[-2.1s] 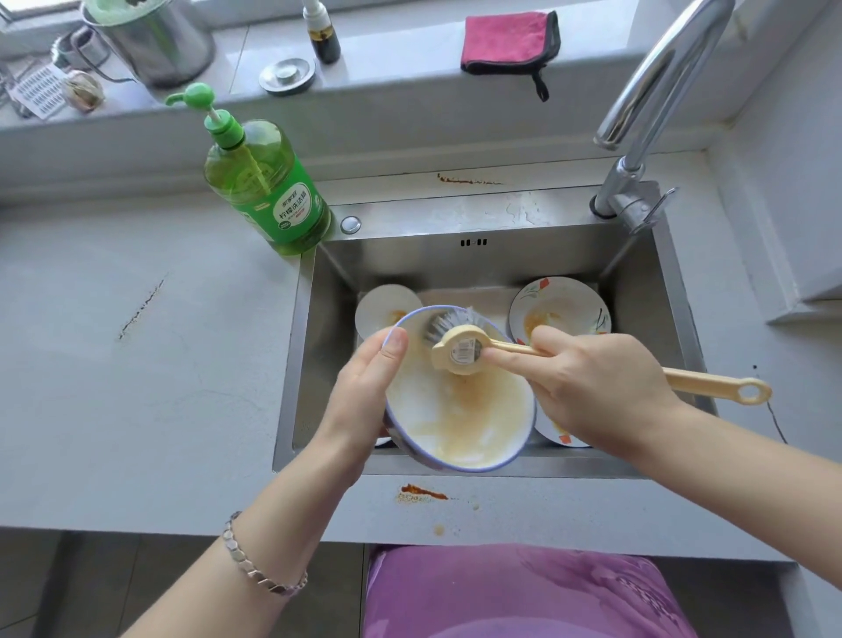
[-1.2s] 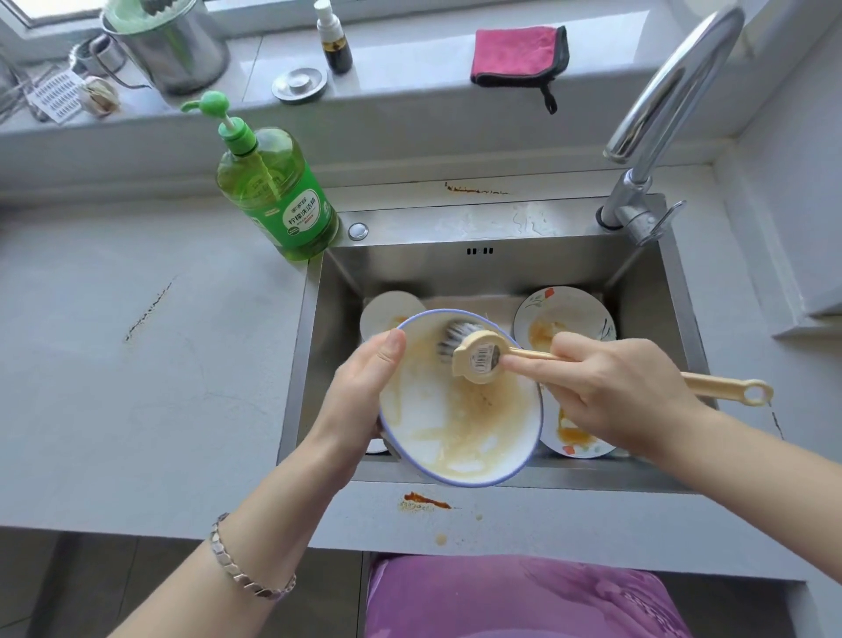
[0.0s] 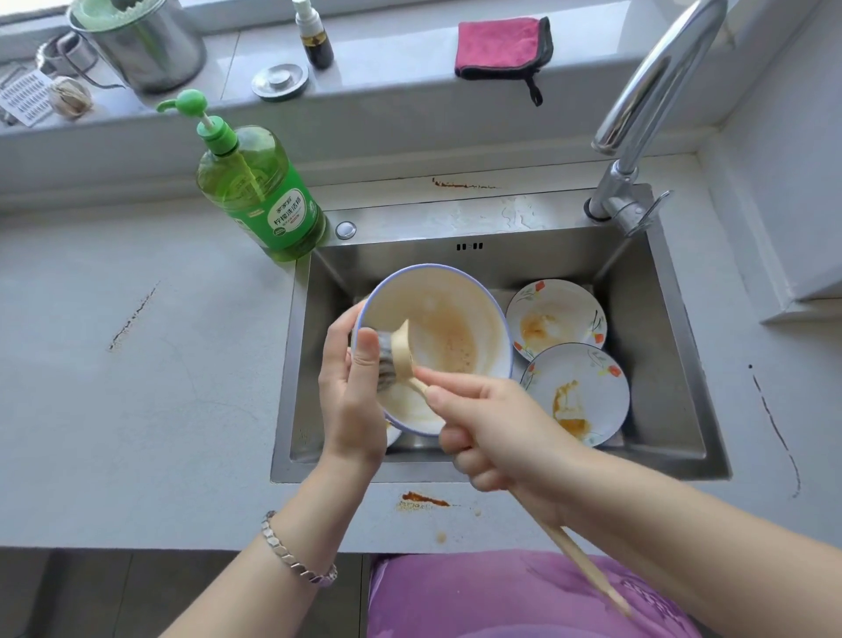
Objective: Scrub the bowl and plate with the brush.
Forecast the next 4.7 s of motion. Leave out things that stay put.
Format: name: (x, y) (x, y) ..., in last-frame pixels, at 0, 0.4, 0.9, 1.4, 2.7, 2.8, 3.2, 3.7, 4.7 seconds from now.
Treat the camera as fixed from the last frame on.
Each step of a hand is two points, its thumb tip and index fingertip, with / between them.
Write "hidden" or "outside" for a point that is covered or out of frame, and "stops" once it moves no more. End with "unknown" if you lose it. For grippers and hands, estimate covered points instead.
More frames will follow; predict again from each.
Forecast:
cream long-handled dish brush: (397, 358) (429, 338) (458, 352) (541, 323) (525, 331) (495, 349) (487, 366) (510, 329) (492, 313)
white bowl with blue rim: (434, 347) (453, 368) (451, 390) (441, 379) (458, 373) (450, 374) (444, 394) (455, 388) (445, 375)
left hand: (371, 327)/(385, 304) (412, 334)/(416, 313) (414, 347)/(415, 326) (379, 352)/(389, 336) (452, 383)/(452, 345) (447, 378)/(452, 336) (449, 401)/(455, 343) (447, 400)/(456, 344) (434, 369)/(455, 325)
right hand: (423, 380)/(401, 358) (449, 360)/(423, 337) (495, 368)/(459, 350) (525, 369)/(541, 322) (555, 362)/(534, 330) (529, 389)/(504, 359) (530, 397)/(497, 379) (542, 354)/(506, 329) (521, 347)/(488, 317)

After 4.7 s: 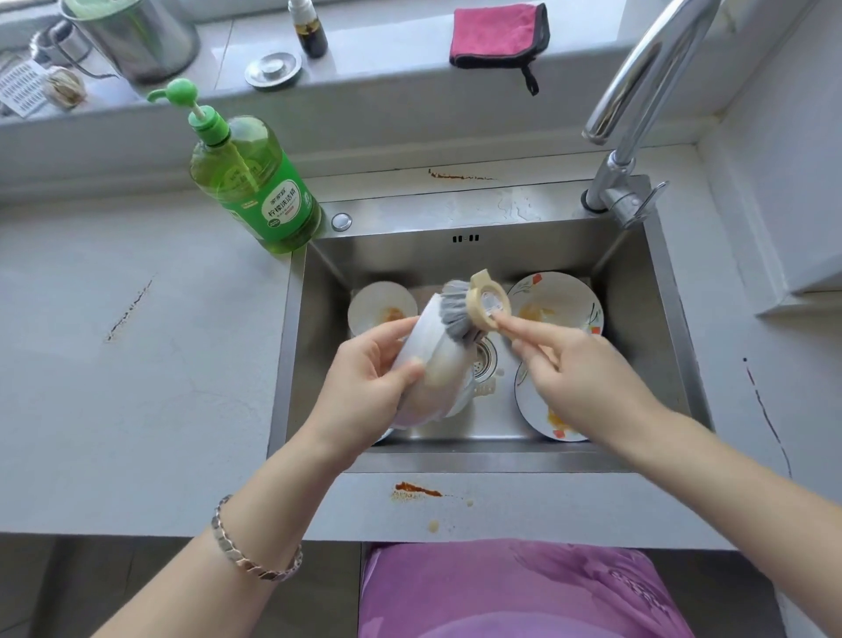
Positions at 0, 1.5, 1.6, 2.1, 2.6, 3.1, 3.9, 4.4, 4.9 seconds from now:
cream long-handled dish brush: (480, 304) (506, 342) (498, 353) (485, 331) (503, 332) (501, 314) (437, 323) (454, 350) (501, 355)
white bowl with blue rim: (433, 366) (424, 331) (420, 317) (411, 311) (433, 314) (439, 338) (400, 292) (401, 288) (446, 308)
left hand: (421, 360)/(442, 316) (399, 333)/(385, 290) (387, 315)/(378, 281) (387, 300)/(368, 274) (412, 302)/(402, 268) (417, 324)/(405, 293) (383, 272)/(367, 249) (384, 270)/(361, 247) (410, 301)/(405, 268)
right hand: (509, 338)/(476, 308) (522, 369)/(503, 346) (513, 379)/(496, 356) (502, 371)/(483, 336) (527, 360)/(508, 328) (527, 342)/(507, 315) (476, 383)/(444, 337) (475, 397)/(453, 360) (507, 383)/(493, 358)

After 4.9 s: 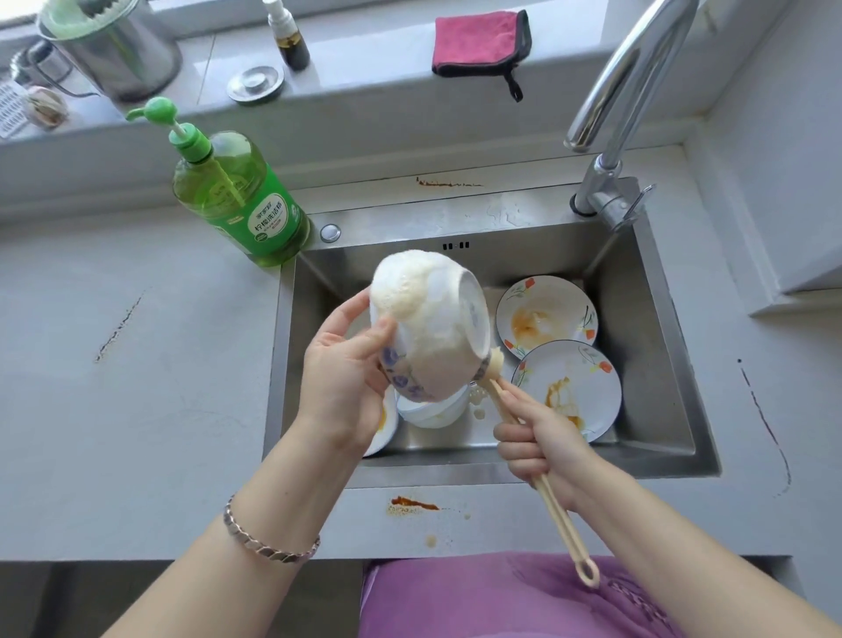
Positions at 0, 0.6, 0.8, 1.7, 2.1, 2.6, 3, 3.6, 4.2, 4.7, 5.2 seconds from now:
cream long-handled dish brush: (492, 366) (527, 317) (542, 309) (513, 334) (475, 336) (455, 344) (452, 309) (564, 273) (573, 254) (471, 359) (478, 385)
white bowl with blue rim: (430, 325) (419, 335) (436, 308) (444, 309) (437, 306) stops
white bowl with blue rim and blue flowers: (371, 312) (371, 312) (371, 312) (371, 312) (371, 312) (367, 319) (357, 306) (500, 349) (492, 338) (502, 392) (459, 365)
left hand: (395, 317)/(389, 283) (407, 343)/(419, 329) (429, 320)/(436, 312) (446, 348)/(445, 341) (376, 338)/(366, 320) (359, 353)/(335, 325) (344, 346)/(320, 307) (437, 381)/(423, 304) (448, 366)/(405, 298) (476, 396)/(444, 328) (427, 360)/(400, 309)
right hand: (498, 394)/(484, 369) (546, 337)/(531, 315) (560, 329)/(550, 309) (528, 353)/(520, 332) (492, 357)/(478, 338) (471, 364)/(456, 345) (462, 339)/(453, 313) (563, 348)/(558, 285) (603, 295)/(578, 274) (513, 366)/(479, 359) (516, 392)/(483, 388)

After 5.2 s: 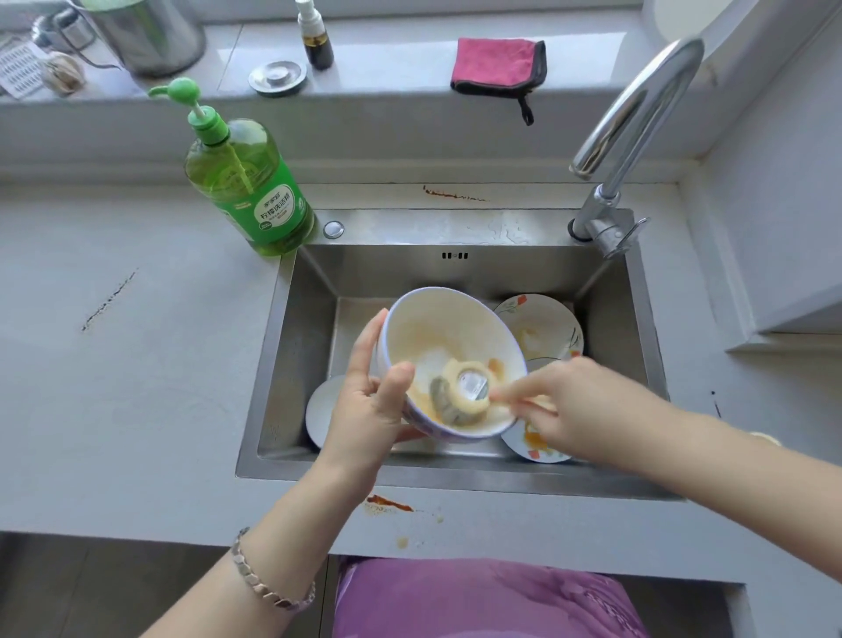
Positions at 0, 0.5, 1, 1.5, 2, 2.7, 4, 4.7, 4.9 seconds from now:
cream long-handled dish brush: (467, 388) (466, 357) (450, 400) (426, 379) (487, 373) (442, 419) (448, 384) (485, 372) (460, 373)
white bowl with blue rim and blue flowers: (453, 364) (477, 393) (457, 384) (450, 362) (442, 378) (464, 407) (476, 426) (462, 405) (476, 420)
left hand: (421, 359)/(399, 308) (439, 389)/(423, 332) (427, 377)/(408, 318) (413, 381)/(396, 311) (403, 377)/(399, 313) (414, 382)/(423, 345) (434, 400)/(431, 362) (416, 386)/(419, 341) (436, 402)/(440, 358)
right hand: (503, 398)/(471, 391) (498, 379)/(471, 371) (488, 416)/(457, 408) (462, 393)/(429, 394) (519, 375)/(489, 378) (478, 426)/(445, 421) (510, 426)/(470, 407) (577, 416)/(519, 385) (546, 412)/(495, 386)

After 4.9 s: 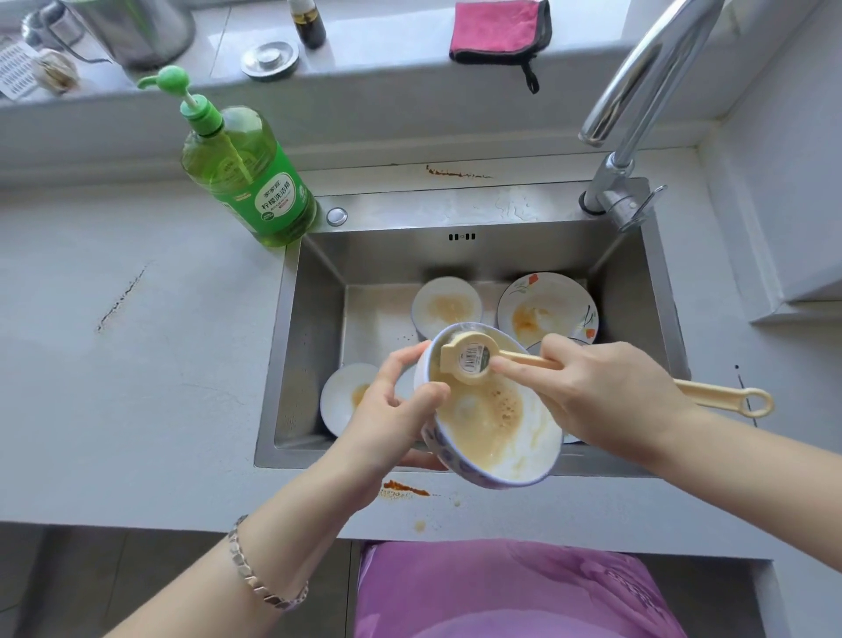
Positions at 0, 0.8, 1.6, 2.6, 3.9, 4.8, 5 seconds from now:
cream long-handled dish brush: (470, 358) (496, 398) (576, 313) (579, 323) (487, 335) (500, 313) (472, 349)
white bowl with blue rim and blue flowers: (488, 405) (463, 404) (433, 352) (492, 381) (468, 395) (453, 366) (451, 379)
left hand: (446, 389)/(448, 344) (426, 385)/(429, 334) (388, 361)/(379, 336) (504, 462)/(501, 435) (464, 401)/(472, 353) (438, 361)/(448, 327) (452, 363)/(462, 336)
right hand: (560, 394)/(506, 370) (526, 410)/(497, 408) (551, 359)/(559, 342) (537, 368)/(532, 368) (525, 360)/(490, 339) (534, 353)/(499, 311) (519, 405)/(477, 359)

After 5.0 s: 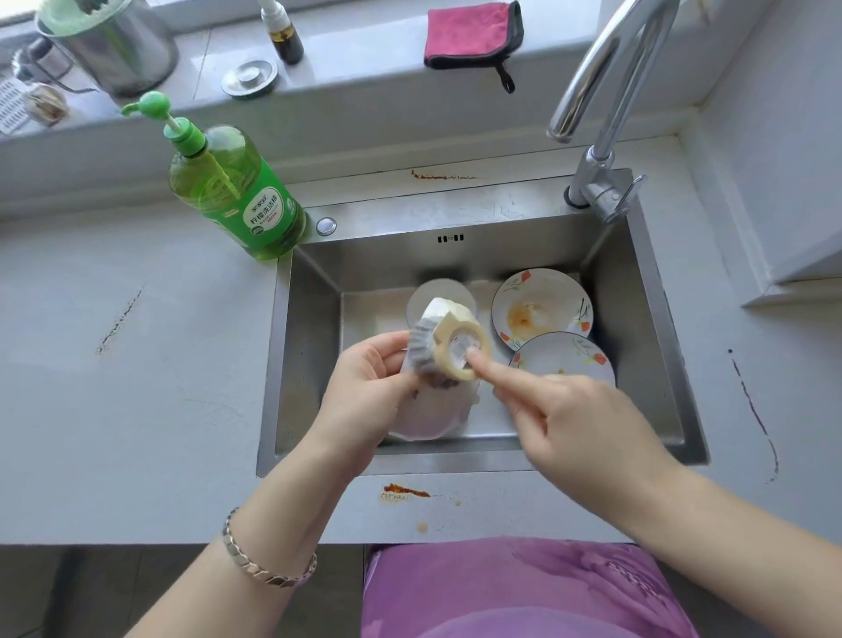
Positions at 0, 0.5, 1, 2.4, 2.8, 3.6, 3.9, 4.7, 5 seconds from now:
cream long-handled dish brush: (453, 349) (500, 316) (470, 311) (492, 321) (494, 281) (503, 304) (469, 296) (463, 284) (471, 339)
white bowl with blue rim and blue flowers: (435, 379) (441, 383) (421, 364) (419, 299) (441, 328) (441, 333) (422, 320) (408, 292) (401, 306)
left hand: (436, 363)/(444, 336) (439, 402)/(440, 359) (408, 387)/(409, 338) (411, 289)/(394, 279) (439, 321)/(422, 303) (427, 321)/(412, 304) (418, 298)/(398, 290) (403, 273)/(382, 262) (390, 285)/(373, 273)
right hand: (501, 401)/(458, 357) (529, 336)/(494, 318) (512, 337)/(476, 315) (508, 357)/(498, 318) (516, 312)/(494, 277) (522, 332)/(507, 304) (490, 341)/(471, 295) (492, 338)/(477, 286) (494, 385)/(468, 341)

